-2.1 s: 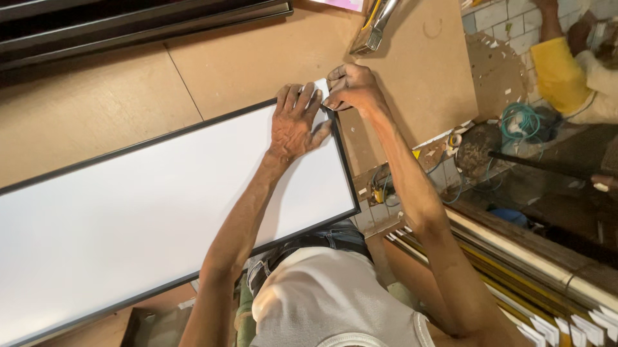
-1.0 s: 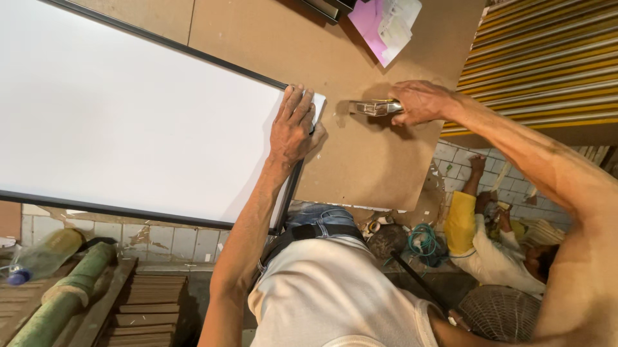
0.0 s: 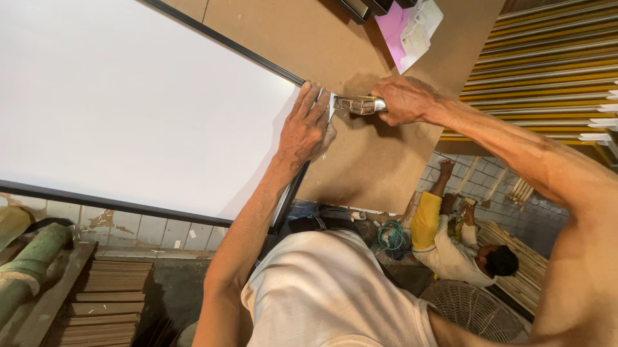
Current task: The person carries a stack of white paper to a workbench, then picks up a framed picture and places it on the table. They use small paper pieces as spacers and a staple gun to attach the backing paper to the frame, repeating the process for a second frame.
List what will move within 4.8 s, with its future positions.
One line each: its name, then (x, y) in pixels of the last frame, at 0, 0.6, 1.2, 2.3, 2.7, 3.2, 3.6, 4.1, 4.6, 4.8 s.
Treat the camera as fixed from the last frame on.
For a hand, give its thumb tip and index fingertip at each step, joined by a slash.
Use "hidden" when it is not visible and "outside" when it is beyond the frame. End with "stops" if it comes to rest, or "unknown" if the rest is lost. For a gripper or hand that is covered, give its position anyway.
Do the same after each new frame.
long black picture frame with white backing: (101, 101) (101, 101) (101, 101) (34, 41) (3, 121) (163, 160) (239, 205) stops
metal staple gun with yellow grip: (365, 105) (363, 102) (399, 105) (401, 113) stops
pink and white paper corner piece: (330, 102) (327, 102) (359, 105) (359, 105) (359, 105) hidden hidden hidden hidden hidden
pink and white paper corner piece: hidden hidden hidden (408, 19) (323, 164) (352, 186) (318, 179) (295, 174) stops
left hand: (328, 123)/(327, 102) (327, 122)/(325, 100) (305, 158)/(297, 126) (251, 187)/(258, 175) (312, 190)/(310, 177) (263, 192)/(270, 183) (298, 213)/(296, 199) (276, 206)/(280, 193) (270, 200)/(274, 190) (269, 200)/(273, 190)
right hand: (386, 115)/(387, 105) (374, 106)/(381, 104) (404, 103)/(419, 80) (403, 53)/(430, 24) (326, 202)/(357, 161) (365, 183)/(366, 170) (335, 177)/(333, 166) (309, 172)/(310, 170) (305, 174)/(306, 170) (305, 176)/(306, 171)

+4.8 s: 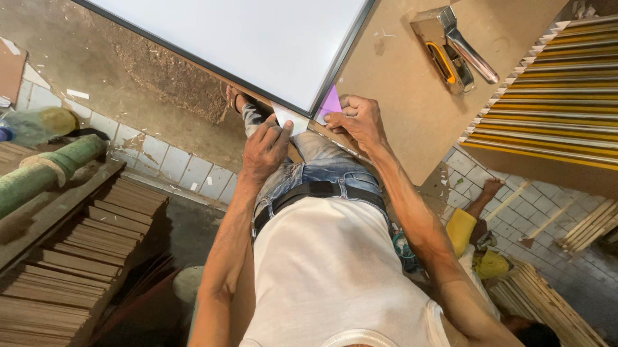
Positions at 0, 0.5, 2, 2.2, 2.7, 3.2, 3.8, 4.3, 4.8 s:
long black picture frame with white backing: (222, 24) (222, 24) (222, 24) (222, 24) (222, 24) (222, 24) (222, 24) outside outside
metal staple gun with yellow grip: (454, 52) (454, 52) (454, 52) (454, 52) (444, 57) (345, 153) (340, 148) (410, 105) (410, 102)
pink and white paper corner piece: (314, 111) (312, 111) (313, 103) (313, 105) (317, 105) (322, 105) (323, 105) (314, 103) (294, 104)
left hand: (284, 134)/(289, 119) (284, 133)/(290, 119) (298, 117)/(301, 106) (306, 115)/(307, 102) (309, 113)/(308, 109) (315, 115)/(315, 111) (319, 115)/(316, 113) (316, 100)/(313, 89) outside
right hand: (327, 116)/(330, 113) (327, 117)/(332, 115) (323, 108)/(330, 102) (322, 109)/(332, 104) (438, 91)/(460, 79) (351, 179)/(357, 156) (348, 166)/(353, 158) (409, 107)/(433, 93) outside

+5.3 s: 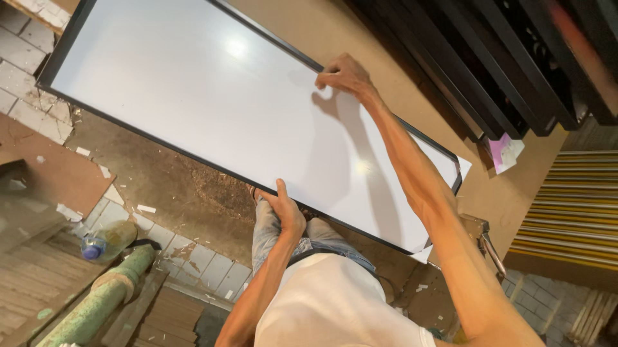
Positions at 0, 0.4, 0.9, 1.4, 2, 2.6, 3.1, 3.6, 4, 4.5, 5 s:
long black picture frame with white backing: (246, 111) (279, 151) outside (407, 185) (344, 131) (352, 126) (383, 132) stops
pink and white paper corner piece: hidden hidden hidden hidden hidden (493, 148) (498, 176) (452, 184) (455, 164) (462, 183) (455, 178)
pink and white paper corner piece: hidden hidden hidden hidden hidden hidden hidden (447, 186) (479, 178) stops
left hand: (276, 181)/(259, 176) (256, 208)/(253, 196) unknown
right hand: (315, 89)/(327, 80) (302, 126)/(315, 98) outside/(617, 343) (353, 248)/(360, 257) (299, 192)/(301, 193) (472, 174)/(513, 158) (469, 204)/(497, 196) (435, 213)/(435, 205) (462, 201)/(490, 196) (461, 197)/(474, 193) (456, 192)/(471, 187)

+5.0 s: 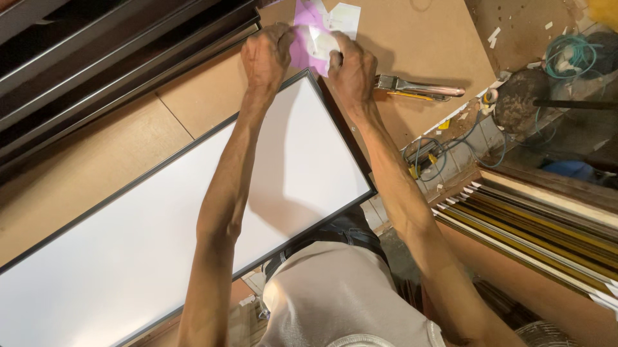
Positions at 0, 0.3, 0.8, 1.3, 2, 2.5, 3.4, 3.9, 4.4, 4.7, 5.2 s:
metal staple gun with yellow grip: (413, 89) (413, 89) (413, 89) (413, 89) (413, 89) (400, 82) (345, 38) (340, 38) (354, 6) outside outside
pink and white paper corner piece: (311, 50) (303, 70) (308, 70) (309, 73) (308, 71) (310, 69) (308, 65) (309, 65) (301, 62) (288, 54) (280, 54)
pink and white paper corner piece: (328, 17) (328, 17) (328, 17) (328, 17) (328, 17) (328, 17) (328, 17) (328, 17) (328, 17) (328, 17) outside
left hand: (290, 36)/(290, 32) (281, 61)/(277, 58) (289, 70)/(287, 70) (297, 76)/(294, 75) (320, 98)/(306, 73) (329, 81)/(311, 76) (327, 75)/(311, 70) (330, 74)/(314, 69) (316, 71)/(300, 65) (300, 60)/(286, 55) (297, 116)/(285, 113)
right hand: (334, 52)/(334, 30) (327, 81)/(325, 64) (325, 85)/(320, 75) (328, 92)/(325, 91) (320, 96)/(317, 84) (423, 100)/(429, 77) (390, 12)/(371, 5) (370, 16)/(365, 6) (394, 10)/outside outside (326, 21)/outside

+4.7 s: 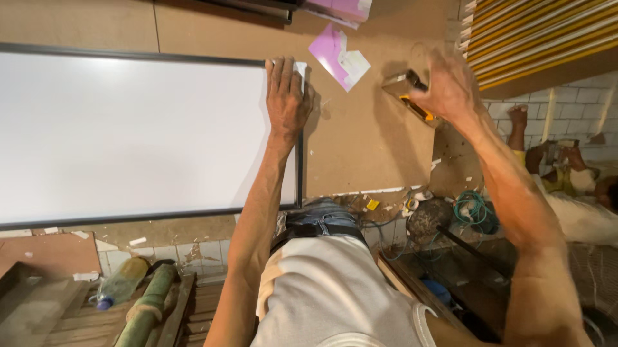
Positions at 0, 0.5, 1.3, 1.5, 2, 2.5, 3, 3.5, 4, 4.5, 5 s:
long black picture frame with white backing: (101, 137) (101, 137) (101, 137) (169, 191) (132, 153) stops
pink and white paper corner piece: (339, 58) (341, 45) (343, 204) (348, 192) (320, 191) (306, 178) (306, 179) (305, 180) (308, 178) (304, 175) (308, 179)
left hand: (305, 83)/(297, 71) (277, 122)/(269, 113) (281, 221)/(279, 210) (267, 200)/(268, 191) (312, 221)/(311, 206) (286, 199)/(286, 188) (288, 199)/(288, 190) (287, 199)/(286, 190) (294, 202)/(297, 184) (301, 181)/(296, 174) (307, 182)/(302, 175)
right hand: (408, 92)/(420, 72) (341, 70)/(359, 47) (361, 195)/(358, 193) (368, 181)/(365, 177) (337, 177)/(335, 171) (318, 167)/(321, 164) (318, 168)/(319, 164) (317, 169)/(319, 165) (319, 173)/(311, 163) (309, 166)/(315, 163) (418, 124)/(431, 106)

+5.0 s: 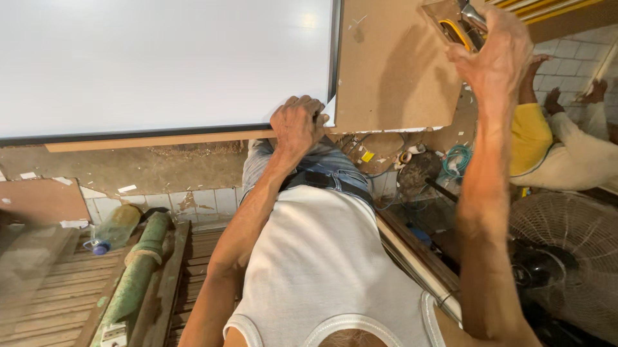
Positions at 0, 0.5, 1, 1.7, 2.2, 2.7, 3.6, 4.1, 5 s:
long black picture frame with white backing: (130, 56) (130, 56) (130, 56) (130, 56) (130, 56) (130, 56) (130, 56) (130, 56) outside
metal staple gun with yellow grip: (460, 26) (463, 11) (471, 8) (465, 8) (430, 54) (372, 130) (360, 135) (395, 91) (404, 71)
left hand: (324, 117)/(320, 109) (324, 116)/(318, 109) (327, 118)/(319, 109) (320, 116)/(315, 112) (324, 112)/(318, 112) (328, 110)/(321, 111) (330, 112)/(323, 113) (328, 110)/(320, 110) outside
right hand: (449, 55)/(468, 33) (427, 49)/(435, 35) (336, 102)/(337, 101) (466, 19)/outside (430, 72)/(432, 47) (383, 159)/(387, 139) (367, 155)/(381, 151) (397, 118)/(407, 113) (306, 147)/(301, 140)

